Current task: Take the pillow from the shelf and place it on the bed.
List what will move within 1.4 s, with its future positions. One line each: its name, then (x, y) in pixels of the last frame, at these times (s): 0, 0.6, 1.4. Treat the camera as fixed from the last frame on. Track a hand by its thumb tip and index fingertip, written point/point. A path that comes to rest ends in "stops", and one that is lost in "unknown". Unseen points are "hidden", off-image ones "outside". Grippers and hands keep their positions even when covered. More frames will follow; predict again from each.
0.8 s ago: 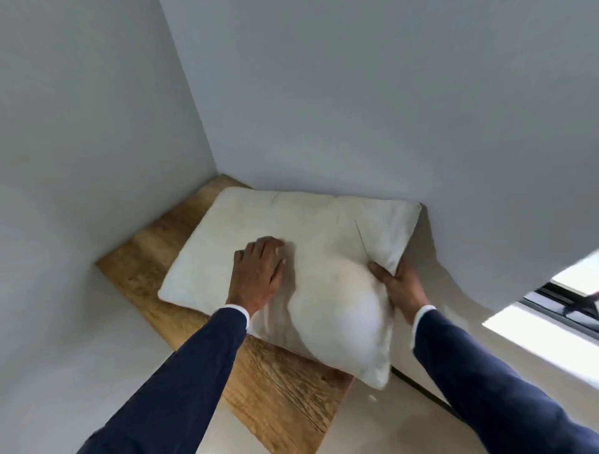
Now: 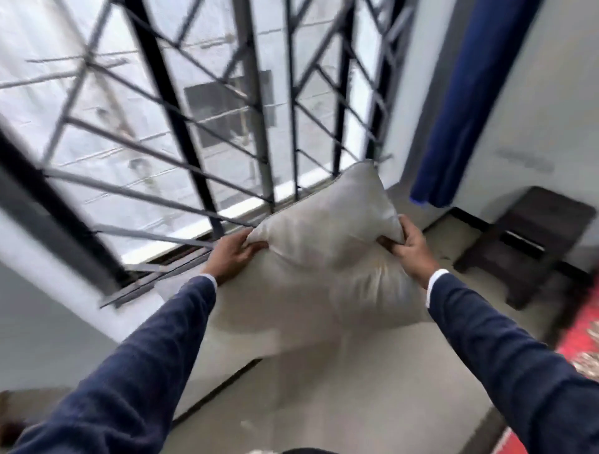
plain white pillow: (304, 276) (520, 205) outside
left hand: (266, 242)/(264, 238) (529, 158)/(508, 168) outside
right hand: (374, 236)/(384, 228) (565, 271)/(587, 275) outside

